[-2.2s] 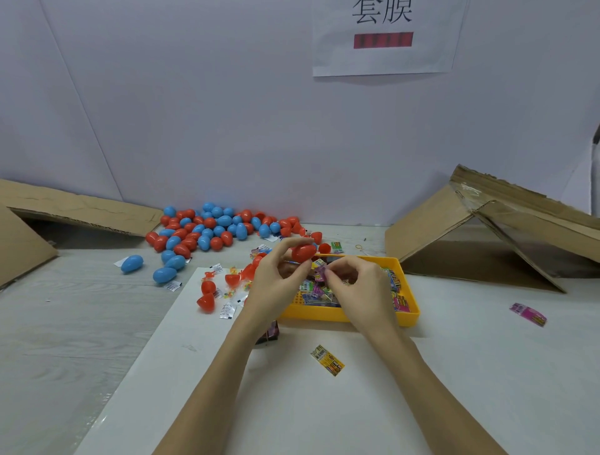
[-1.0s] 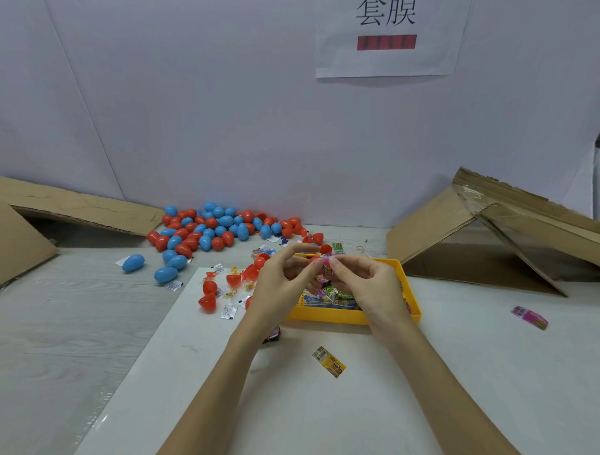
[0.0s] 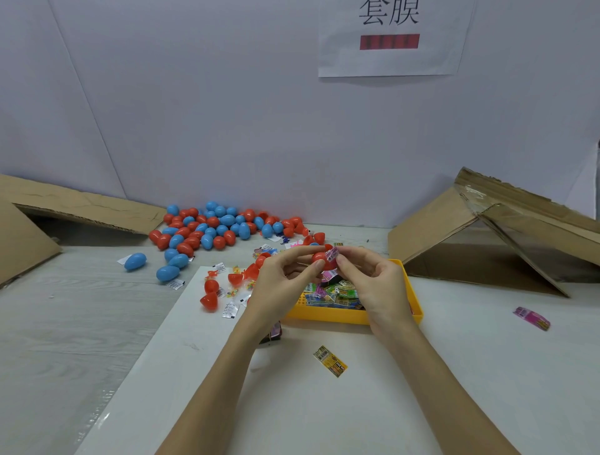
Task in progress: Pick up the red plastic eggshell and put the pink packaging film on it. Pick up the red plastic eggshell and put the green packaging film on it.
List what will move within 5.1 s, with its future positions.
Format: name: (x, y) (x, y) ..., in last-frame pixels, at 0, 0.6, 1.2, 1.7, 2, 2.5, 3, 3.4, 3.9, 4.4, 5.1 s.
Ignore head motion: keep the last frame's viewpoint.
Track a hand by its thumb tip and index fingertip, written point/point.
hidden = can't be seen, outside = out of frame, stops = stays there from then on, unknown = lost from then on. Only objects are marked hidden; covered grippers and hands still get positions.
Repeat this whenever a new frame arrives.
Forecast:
red plastic egg: (322, 260) (325, 263) (324, 260) (327, 256) (326, 255) (328, 260) (328, 260) (325, 267) (503, 181) hidden hidden
pink packaging film: (331, 255) (334, 254) (332, 256) (335, 259) (330, 257) (329, 263) (330, 262) (326, 268) (501, 181) hidden hidden
red plastic egg: (219, 243) (219, 243) (219, 243) (219, 243) (219, 243) (219, 243) (219, 243) (219, 243) (219, 243) (219, 243) (275, 256)
left hand: (322, 260)/(323, 245) (325, 263)/(326, 246) (324, 260)/(323, 244) (328, 266)/(330, 231) (320, 257)/(329, 230) (318, 254)/(328, 238) (318, 254)/(327, 239) (316, 259)/(323, 246) (303, 267)/(307, 259) (304, 272)/(303, 254) (229, 246)/(230, 247)
right hand: (341, 257)/(339, 247) (342, 256)/(342, 249) (336, 258)/(336, 250) (339, 256)/(332, 253) (331, 253)/(318, 254) (331, 253)/(318, 258) (334, 249)/(321, 253) (319, 274)/(326, 254) (458, 181)/(444, 183) (355, 255)/(343, 251) (351, 260)/(337, 258)

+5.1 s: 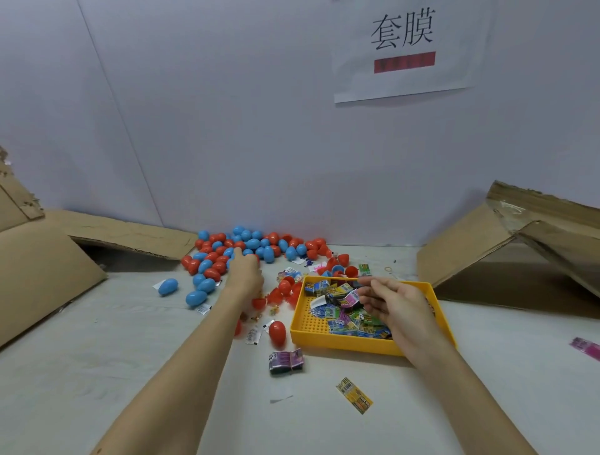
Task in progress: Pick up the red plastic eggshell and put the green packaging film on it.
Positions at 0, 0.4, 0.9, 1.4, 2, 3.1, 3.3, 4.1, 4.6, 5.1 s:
red plastic egg: (298, 283) (339, 294) (338, 301) (342, 294) (311, 282) (315, 288) (315, 288) (339, 293) (347, 305) (334, 289)
green packaging film: hidden hidden hidden hidden hidden (344, 309) (345, 309) (362, 302) (357, 293) (354, 288)
left hand: (253, 270)/(255, 270) (349, 296)/(334, 278) (345, 309)/(342, 281) (341, 302)/(340, 279) (314, 284)/(313, 266) (321, 286)/(316, 275) (321, 286)/(315, 275) (334, 284)/(342, 287) (344, 289)/(353, 293) (330, 281)/(337, 282)
right hand: (374, 284)/(359, 282) (368, 286)/(356, 281) (347, 290)/(343, 278) (356, 281)/(345, 287) (336, 301)/(334, 316) (351, 300)/(344, 287) (351, 297)/(351, 292) (358, 278)/(361, 292) (362, 276)/(358, 294) (362, 280)/(358, 284)

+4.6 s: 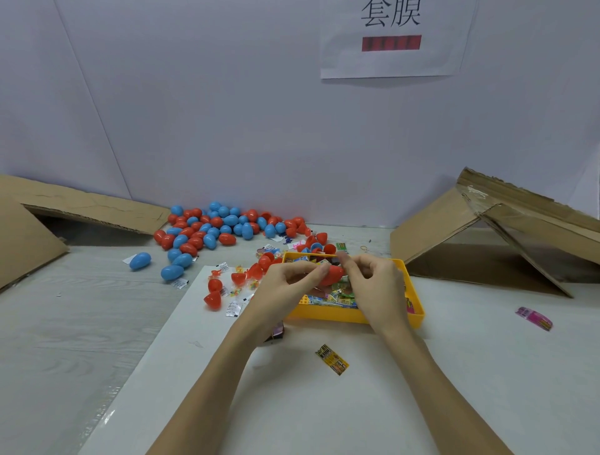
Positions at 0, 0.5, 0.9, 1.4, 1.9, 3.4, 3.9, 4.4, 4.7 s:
red plastic egg: (331, 275) (318, 261) (317, 266) (310, 261) (316, 264) (309, 277) (313, 272) (319, 269) (323, 271)
green packaging film: (338, 265) (335, 263) (333, 262) (331, 260) (339, 255) (324, 271) (333, 274) (336, 270) (340, 270)
left hand: (327, 261)/(335, 266) (314, 254)/(320, 255) (315, 258)/(322, 256) (302, 249)/(312, 246) (325, 258)/(328, 255) (324, 280)/(327, 275) (323, 276)/(329, 264) (320, 269)/(316, 256) (326, 270)/(322, 259)
right hand: (344, 250)/(338, 267) (343, 254)/(338, 259) (341, 253)/(335, 258) (340, 253)/(331, 263) (341, 261)/(338, 270) (324, 278)/(320, 269) (329, 277)/(331, 280) (341, 261)/(336, 270) (346, 259)/(341, 274)

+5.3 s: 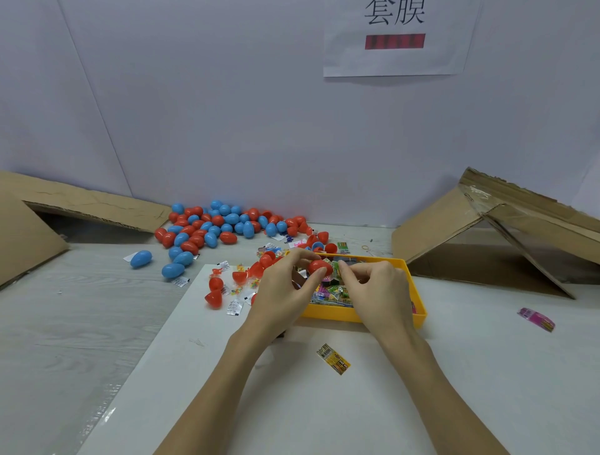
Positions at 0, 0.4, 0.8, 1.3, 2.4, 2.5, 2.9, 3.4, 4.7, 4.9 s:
red plastic egg: (321, 268) (320, 265) (318, 262) (318, 259) (326, 252) (326, 252) (328, 256) (326, 251) outside hidden
green packaging film: (337, 270) (334, 264) (329, 255) (330, 255) (327, 261) (327, 262) (330, 261) (332, 251) outside hidden
left hand: (327, 267)/(321, 256) (324, 269)/(318, 253) (322, 264)/(316, 252) (321, 262)/(319, 244) (315, 255)/(324, 239) (315, 255)/(326, 241) (322, 255)/(329, 243) (321, 255)/(326, 239) (321, 277)/(319, 265) (320, 278)/(317, 266)
right hand: (341, 259)/(339, 269) (335, 261)/(332, 261) (335, 260)/(335, 247) (332, 263)/(331, 249) (327, 251)/(311, 254) (327, 251)/(311, 254) (332, 249)/(314, 253) (330, 259)/(322, 246) (384, 227)/(365, 229) (347, 251)/(331, 255)

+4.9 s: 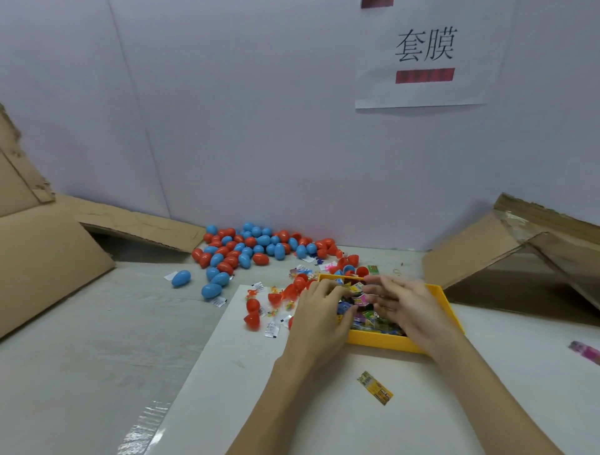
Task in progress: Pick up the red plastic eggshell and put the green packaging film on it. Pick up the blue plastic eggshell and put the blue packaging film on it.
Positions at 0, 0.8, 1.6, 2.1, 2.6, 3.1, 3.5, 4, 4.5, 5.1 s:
blue plastic egg: (211, 291) hidden (364, 280) (326, 275) (327, 280) (339, 288) (300, 284) (306, 285) (342, 294) (351, 296)
blue packaging film: hidden hidden hidden hidden hidden hidden hidden (351, 291) (363, 289) (372, 284)
left hand: (357, 303)/(353, 290) (215, 291)/(218, 283) (357, 287)/(355, 268) (328, 272)/(323, 263) (312, 272)/(321, 285) (334, 277)/(342, 271) (305, 268)/(307, 269) (312, 267)/(314, 269) (362, 291)/(359, 290) (365, 291)/(365, 281)
right hand: (382, 276)/(366, 280) (384, 279)/(369, 283) (375, 279)/(371, 274) (365, 291)/(356, 290) (343, 300)/(339, 267) (347, 295)/(348, 273) (335, 307)/(329, 309) (355, 300)/(350, 279) (368, 285)/(364, 278) (378, 275)/(374, 273)

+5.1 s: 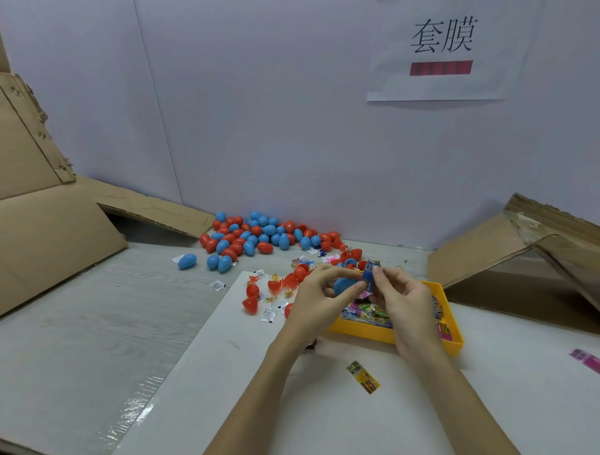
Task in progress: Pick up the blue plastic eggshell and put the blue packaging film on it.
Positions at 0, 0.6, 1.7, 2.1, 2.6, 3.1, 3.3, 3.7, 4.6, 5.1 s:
blue plastic egg: (346, 286) (356, 281) (354, 281) (352, 279) (352, 278) (352, 274) (354, 272) (354, 264) stops
blue packaging film: (369, 277) (376, 283) (365, 281) (363, 273) (361, 271) (363, 270) (366, 270) (364, 268) (365, 265) (364, 276)
left hand: (361, 283)/(362, 273) (357, 285)/(355, 268) (355, 285)/(354, 266) (354, 284)/(349, 261) (355, 285)/(353, 260) (358, 283)/(351, 260) (358, 281)/(353, 256) (355, 273)/(350, 243) (357, 276)/(355, 251) (355, 275)/(359, 249)
right hand: (376, 268)/(373, 267) (382, 269)/(379, 279) (371, 269)/(364, 280) (363, 278)/(368, 266) (365, 276)/(368, 266) (362, 275)/(364, 266) (365, 273)/(363, 267) (364, 271)/(358, 267) (366, 267)/(361, 260) (363, 266)/(347, 268)

